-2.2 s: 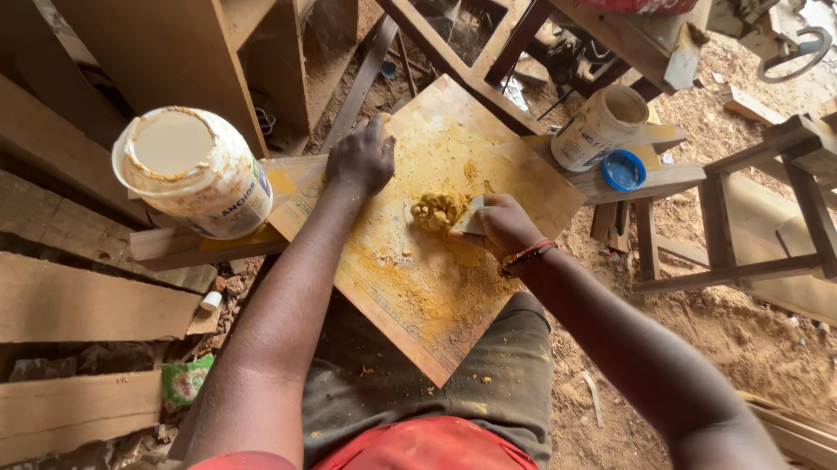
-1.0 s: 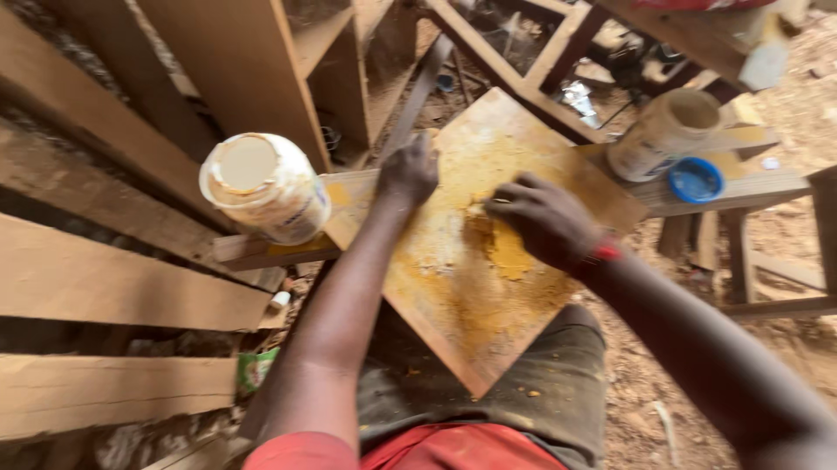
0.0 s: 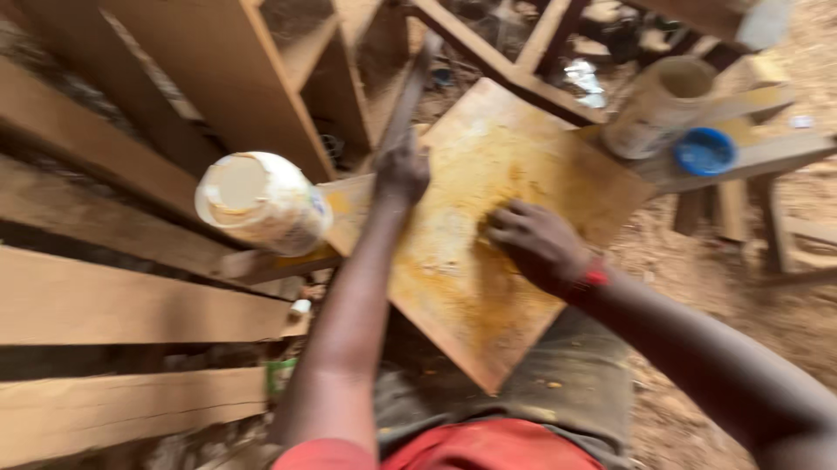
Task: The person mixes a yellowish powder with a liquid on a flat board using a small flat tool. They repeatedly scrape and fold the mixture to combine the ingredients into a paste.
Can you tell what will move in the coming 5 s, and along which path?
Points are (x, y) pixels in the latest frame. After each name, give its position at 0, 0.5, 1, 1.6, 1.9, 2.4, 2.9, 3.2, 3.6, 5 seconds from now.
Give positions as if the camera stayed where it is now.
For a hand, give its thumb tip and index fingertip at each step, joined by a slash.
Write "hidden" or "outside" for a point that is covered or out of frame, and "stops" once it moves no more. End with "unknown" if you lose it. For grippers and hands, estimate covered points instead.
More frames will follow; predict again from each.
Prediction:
flat metal scraper: (485, 226) (507, 194) (517, 238) (513, 257) (559, 223) (566, 232) stops
lump of yellow paste: (497, 245) (501, 229) (500, 221) (506, 232) (506, 240) (522, 233) stops
left hand: (430, 145)/(416, 125) (434, 147)/(420, 129) (426, 133)/(422, 115) (422, 133)/(419, 120) (425, 141)/(422, 130) (417, 125)/(412, 110) (471, 184)/(473, 162) (534, 299)/(560, 315) (529, 285)/(548, 322) (571, 345)/(555, 267)
right hand: (495, 248)/(490, 242) (536, 206)/(527, 207) (536, 251)/(519, 252) (517, 267)/(518, 262) (558, 231)/(552, 224) (582, 288)/(581, 280) (536, 315)/(523, 305) (517, 311)/(499, 291) (498, 348)/(496, 323) (560, 362)/(516, 330)

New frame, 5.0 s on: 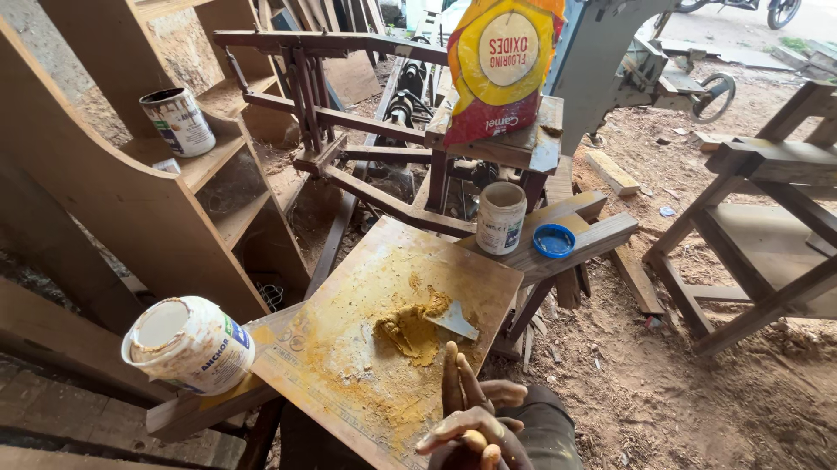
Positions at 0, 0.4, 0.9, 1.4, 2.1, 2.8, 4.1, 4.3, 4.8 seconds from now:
blue plastic lid: (553, 242) (553, 242) (553, 242) (553, 242) (553, 242) (563, 240) (456, 417) stops
left hand: (479, 415)/(462, 355) (476, 422)/(452, 356) (486, 409)/(466, 361) (496, 427)/(494, 395) outside/(513, 418) outside/(486, 464) (448, 429)/(466, 386) (447, 427)/(470, 386) (452, 430)/(473, 393)
right hand: (484, 438)/(446, 423) (503, 447)/(474, 457) (515, 403)/(471, 400) (509, 431)/(485, 415) (540, 304)/(544, 316) (568, 258)/(568, 251) (453, 437)/(463, 432) (455, 436)/(465, 434) (452, 441)/(465, 444)

